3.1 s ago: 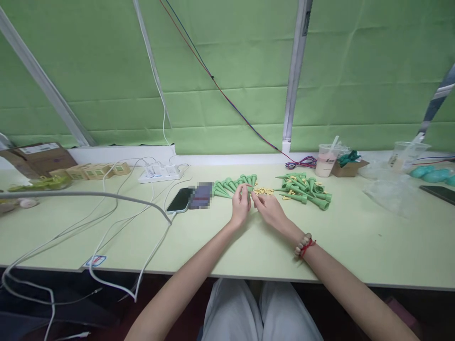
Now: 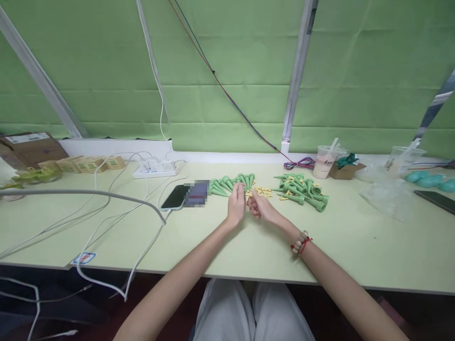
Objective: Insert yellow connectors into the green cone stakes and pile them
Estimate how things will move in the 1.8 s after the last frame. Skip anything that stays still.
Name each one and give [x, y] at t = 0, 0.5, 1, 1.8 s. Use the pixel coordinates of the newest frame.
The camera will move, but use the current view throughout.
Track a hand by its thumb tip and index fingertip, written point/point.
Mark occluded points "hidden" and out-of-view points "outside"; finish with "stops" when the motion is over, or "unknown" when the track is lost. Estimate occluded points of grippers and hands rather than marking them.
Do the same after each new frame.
small yellow connector: hidden [259, 196] [246, 190] [247, 194]
left hand: [243, 184]/[245, 188] [227, 179]/[229, 189] unknown
right hand: [252, 188]/[252, 204] [259, 200]/[260, 198] [251, 193]/[248, 190] [247, 195]/[247, 200]

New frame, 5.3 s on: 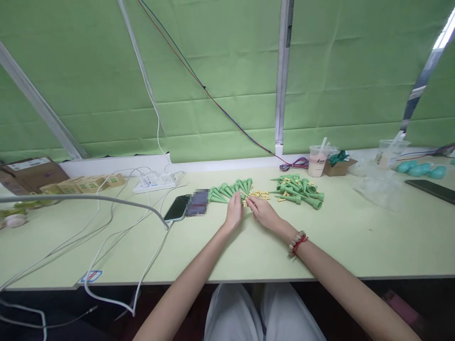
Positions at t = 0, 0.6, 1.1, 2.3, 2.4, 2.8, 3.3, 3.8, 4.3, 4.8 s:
green cone stake: [242, 200] [240, 198] [240, 197] [238, 197] [237, 196] [238, 196] [241, 199] [248, 197] [307, 178] [303, 185]
small yellow connector: [245, 201] [247, 202] [245, 199] [242, 199] [242, 199] [242, 200] [246, 199] [280, 190] [309, 182] hidden
left hand: [239, 190]/[244, 198] [243, 194]/[247, 195] [239, 192]/[244, 193] [235, 194]/[239, 191] [235, 195]/[238, 192] [234, 192]/[239, 191] [241, 190]/[243, 192] [244, 193]/[247, 190] [234, 204]/[233, 198] [224, 202]/[223, 195]
right hand: [246, 201]/[249, 209] [247, 197]/[249, 210] [249, 197]/[252, 210] [243, 197]/[248, 211] [241, 197]/[248, 210] [238, 206]/[245, 204] [241, 204]/[245, 200] [248, 193]/[251, 191] [306, 177]/[311, 174] [300, 185]/[305, 177]

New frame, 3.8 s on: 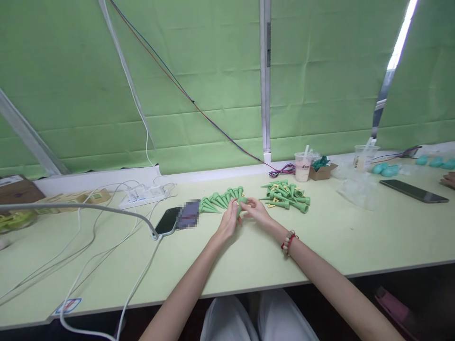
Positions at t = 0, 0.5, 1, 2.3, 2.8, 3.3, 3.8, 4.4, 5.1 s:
green cone stake: [240, 207] [295, 184] [292, 191] hidden hidden hidden hidden hidden hidden
small yellow connector: [270, 197] [297, 188] hidden hidden hidden hidden hidden hidden hidden
left hand: [235, 203]/[239, 199] [227, 214]/[226, 208] [216, 213]/[215, 205] [239, 203]/[238, 209] [233, 204]/[234, 209] [233, 205]/[235, 209] stops
right hand: [239, 202]/[242, 200] [293, 183]/[298, 180] [289, 191]/[294, 183] [251, 213]/[250, 207] [252, 212]/[249, 207] [255, 212]/[254, 203] [252, 213]/[254, 206] [255, 211]/[254, 205] [255, 207]/[251, 203]

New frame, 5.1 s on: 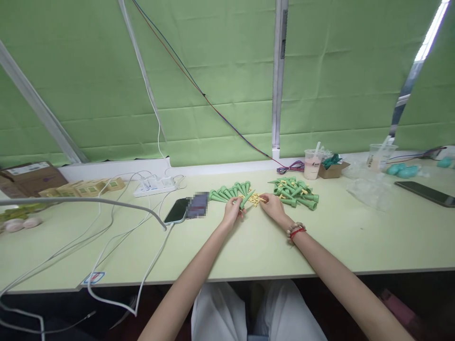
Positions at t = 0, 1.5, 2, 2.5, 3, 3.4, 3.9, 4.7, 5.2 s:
green cone stake: [245, 201] [244, 201] [248, 203] [247, 207] [249, 209] [246, 208] [240, 207] [243, 204] [244, 200]
small yellow connector: [261, 199] [263, 195] [263, 195] [257, 198] [257, 197] [255, 195] [250, 197] [248, 201] [248, 202]
left hand: [244, 196]/[243, 200] [239, 193]/[234, 194] [245, 194]/[236, 192] [247, 193]/[250, 202] [247, 196]/[252, 198] [245, 195]/[245, 197] [242, 191]/[247, 195] [245, 193]/[249, 193] [248, 195]/[251, 193]
right hand: [261, 201]/[258, 197] [262, 193]/[262, 193] [262, 194]/[261, 191] [258, 202]/[254, 194] [255, 197]/[256, 193] [254, 191]/[257, 198] [248, 200]/[250, 197] [246, 204]/[253, 207] [247, 205]/[254, 208]

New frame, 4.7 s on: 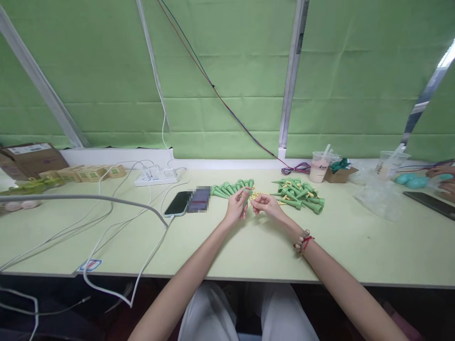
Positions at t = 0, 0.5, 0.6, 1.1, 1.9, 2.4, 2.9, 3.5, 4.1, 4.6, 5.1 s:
left hand: [250, 190]/[253, 191] [254, 193]/[256, 192] [253, 191]/[255, 192] [253, 193]/[255, 195] [250, 190]/[249, 202] [252, 190]/[251, 188] [250, 192]/[253, 199] [249, 191]/[250, 191] [247, 190]/[250, 195] [249, 191]/[252, 192] [249, 191]/[248, 188]
right hand: [251, 202]/[257, 205] [252, 203]/[258, 206] [251, 201]/[256, 206] [252, 201]/[259, 213] [254, 202]/[252, 206] [251, 192]/[252, 206] [250, 204]/[251, 209] [246, 199]/[252, 211] [248, 199]/[253, 212] [252, 195]/[256, 209] [249, 194]/[252, 209]

